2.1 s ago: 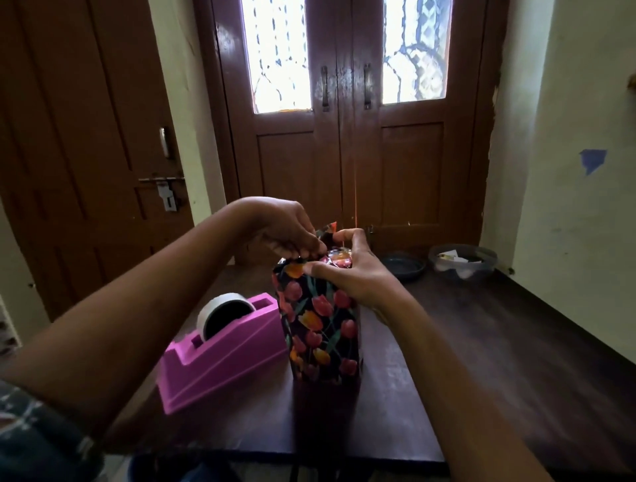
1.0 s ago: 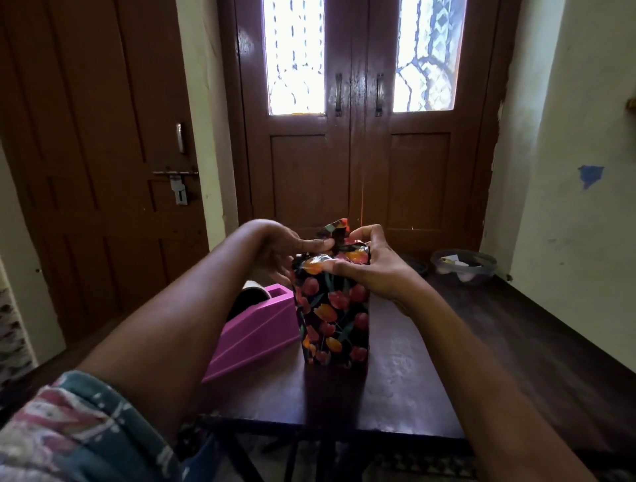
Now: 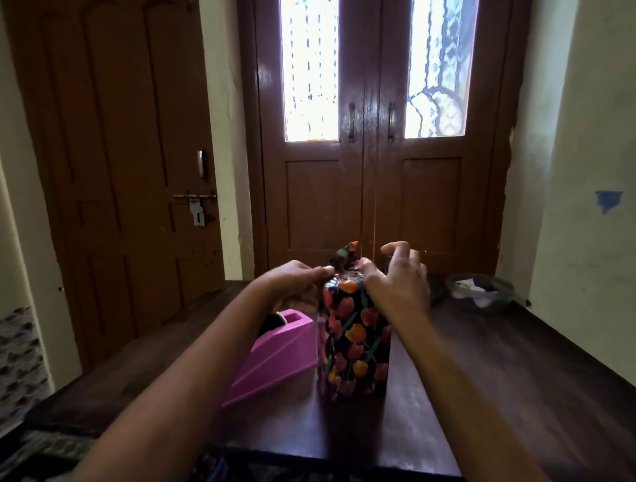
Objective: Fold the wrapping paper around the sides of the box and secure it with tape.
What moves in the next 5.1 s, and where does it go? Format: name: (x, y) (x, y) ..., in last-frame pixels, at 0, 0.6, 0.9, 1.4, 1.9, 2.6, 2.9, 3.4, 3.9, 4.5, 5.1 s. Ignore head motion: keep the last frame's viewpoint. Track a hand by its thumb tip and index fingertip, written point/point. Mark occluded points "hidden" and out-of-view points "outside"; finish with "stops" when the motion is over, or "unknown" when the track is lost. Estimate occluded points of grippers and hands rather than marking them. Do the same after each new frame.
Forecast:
box in tulip wrapping paper: (354, 333) (375, 341) (372, 339) (368, 341) (369, 335) (368, 336) (367, 336) (363, 341) (366, 340) stops
left hand: (333, 269)/(330, 290) (339, 265)/(342, 270) (363, 270)/(369, 265) (365, 238)/(369, 243) (364, 248)/(366, 249) (373, 247)/(362, 237) (368, 250)/(368, 247) (365, 263)/(356, 266) (371, 272)/(362, 275) (368, 272)/(357, 279) (326, 251)/(334, 261)
right hand: (364, 255)/(382, 247) (362, 312)/(373, 281) (375, 298)/(374, 264) (360, 297)/(366, 281) (359, 293)/(377, 255) (363, 300)/(374, 265) (359, 299)/(372, 264) (355, 302)/(366, 268) (362, 302)/(370, 270) (352, 288)/(365, 254) (352, 297)/(367, 265)

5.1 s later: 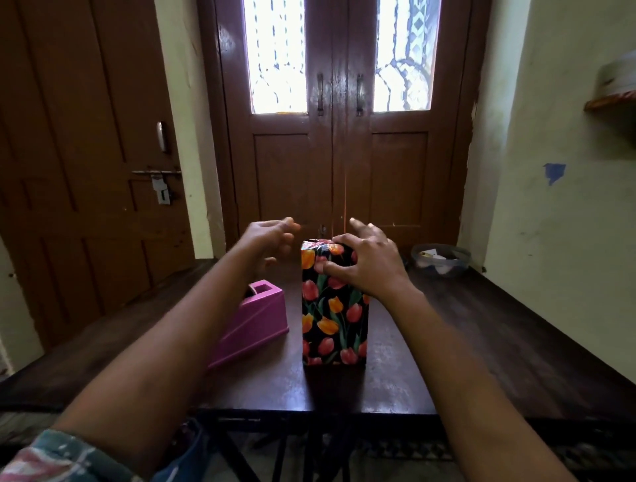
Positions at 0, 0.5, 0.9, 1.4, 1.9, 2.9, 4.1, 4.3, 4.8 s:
piece of clear tape: hidden hidden hidden (200, 313) (181, 311) (178, 322) hidden hidden hidden
left hand: (292, 221)/(300, 230) (195, 291)/(187, 318) (204, 303)/(189, 323) (204, 303)/(190, 320) (176, 302)/(175, 314) (164, 328)/(168, 326) (163, 322)/(157, 325) (154, 325)/(143, 328) (160, 330)/(144, 339)

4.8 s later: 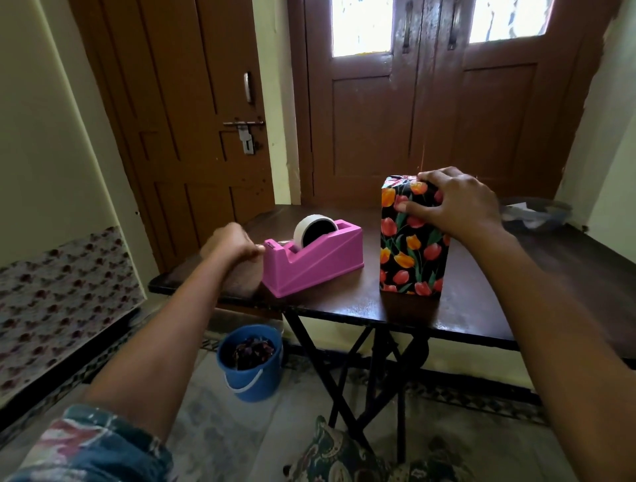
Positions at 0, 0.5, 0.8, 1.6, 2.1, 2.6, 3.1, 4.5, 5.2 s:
piece of clear tape: hidden (265, 245) (265, 248) (260, 245) (251, 282) (326, 167) (430, 166) hidden hidden
left hand: (266, 247)/(254, 253) (261, 246)/(259, 250) (262, 248)/(260, 251) (256, 247)/(256, 249) (250, 276)/(244, 282) (324, 172)/(320, 180) (431, 162)/(415, 171) (408, 172)/(417, 175) (407, 173)/(398, 208)
right hand: (398, 201)/(423, 172) (394, 201)/(419, 172) (392, 200)/(421, 172) (390, 199)/(417, 172) (393, 199)/(420, 169) (394, 198)/(412, 176) (410, 196)/(425, 170) (407, 192)/(420, 172) (440, 176)/(427, 205)

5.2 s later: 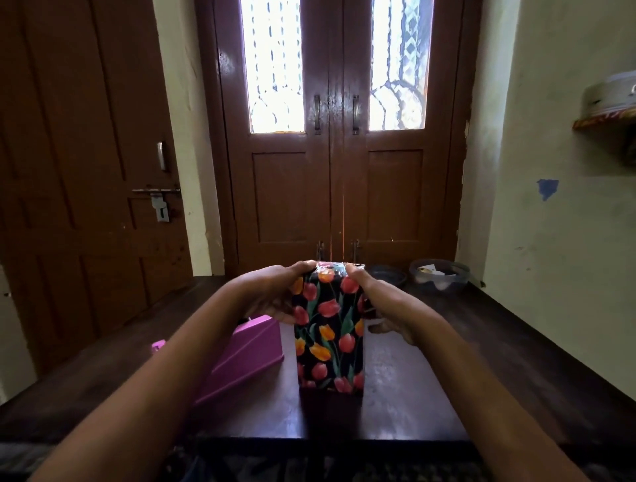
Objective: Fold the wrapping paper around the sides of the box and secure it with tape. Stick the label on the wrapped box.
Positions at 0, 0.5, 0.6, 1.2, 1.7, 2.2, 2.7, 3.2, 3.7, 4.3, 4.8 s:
box in tulip wrapping paper: (330, 328) (329, 340) (326, 348) (325, 336) (354, 340) (336, 345) (316, 330) stops
clear round plastic container: (438, 274) (438, 274) (438, 274) (438, 274) (438, 274) (438, 274) (438, 274) (438, 274) (441, 273) (450, 281) (448, 286)
left hand: (316, 261)/(313, 295) (314, 371)/(311, 332) (305, 385)/(312, 345) (316, 302)/(324, 305) (332, 334)/(332, 337) (327, 334)/(313, 326) (357, 302)/(345, 294) (423, 273)/(422, 269) (424, 279)/(426, 280) (437, 275)/(436, 274) (441, 278)/(441, 275)
right hand: (348, 264)/(342, 290) (345, 376)/(337, 331) (335, 376)/(335, 336) (341, 354)/(343, 347) (364, 311)/(372, 324) (352, 337)/(347, 346) (388, 308)/(389, 306) (453, 285)/(461, 273) (445, 281)/(448, 269) (450, 294)/(451, 273) (457, 279)/(449, 284)

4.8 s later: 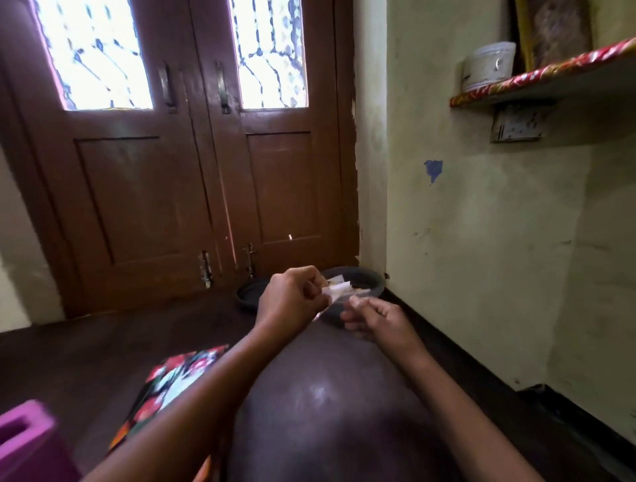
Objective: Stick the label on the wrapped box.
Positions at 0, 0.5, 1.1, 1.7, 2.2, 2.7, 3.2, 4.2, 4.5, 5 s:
red and white gift label: (336, 291) (262, 421) (250, 457) (242, 451) (182, 425) (166, 406) (186, 425) (169, 357) (179, 355) (185, 361)
white label backing paper: (336, 292) (267, 427) (274, 470) (264, 476) (270, 428) (361, 463) stops
left hand: (328, 299)/(327, 296) (270, 470)/(277, 470) outside/(260, 468) outside/(257, 474) (168, 413)/(174, 437) (158, 420)/(153, 437) outside/(186, 464) (138, 359)/(129, 343) (152, 361)/(144, 356) (160, 363)/(151, 361)
right hand: (348, 297)/(339, 304) (280, 450)/(275, 443) (272, 471)/(264, 473) (269, 476)/(262, 469) (341, 429)/(336, 446) (337, 424)/(346, 383) (178, 441)/(180, 394) (190, 351)/(194, 349) (198, 350)/(205, 348) (210, 354)/(212, 353)

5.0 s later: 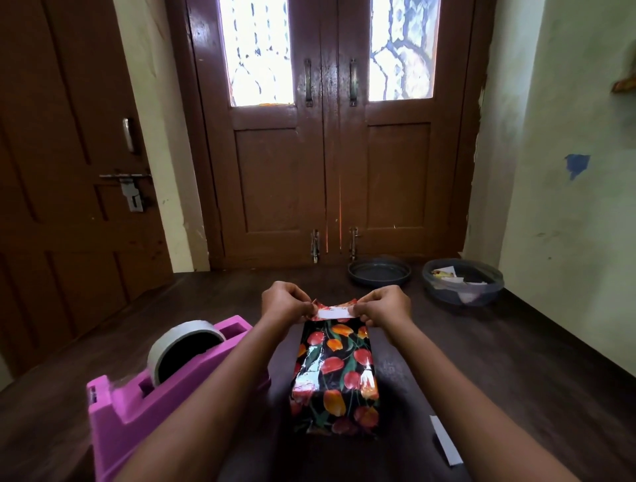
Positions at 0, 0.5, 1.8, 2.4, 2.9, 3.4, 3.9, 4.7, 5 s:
red and white gift label: (334, 310) (336, 315) (333, 316) (335, 316) (337, 317) (337, 317) (338, 317) (339, 319) (351, 318)
left hand: (315, 308)/(311, 304) (318, 309)/(316, 302) (322, 322)/(306, 316) (321, 300)/(308, 318) (315, 308)/(311, 315) (320, 318)/(309, 313) (305, 317)/(307, 312) (322, 326)/(316, 317) (349, 299)/(345, 302)
right hand: (351, 309)/(356, 308) (351, 311)/(353, 311) (329, 318)/(372, 308) (346, 292)/(366, 308) (350, 310)/(357, 315) (357, 322)/(363, 313) (368, 319)/(359, 315) (355, 333)/(360, 313) (390, 319)/(396, 298)

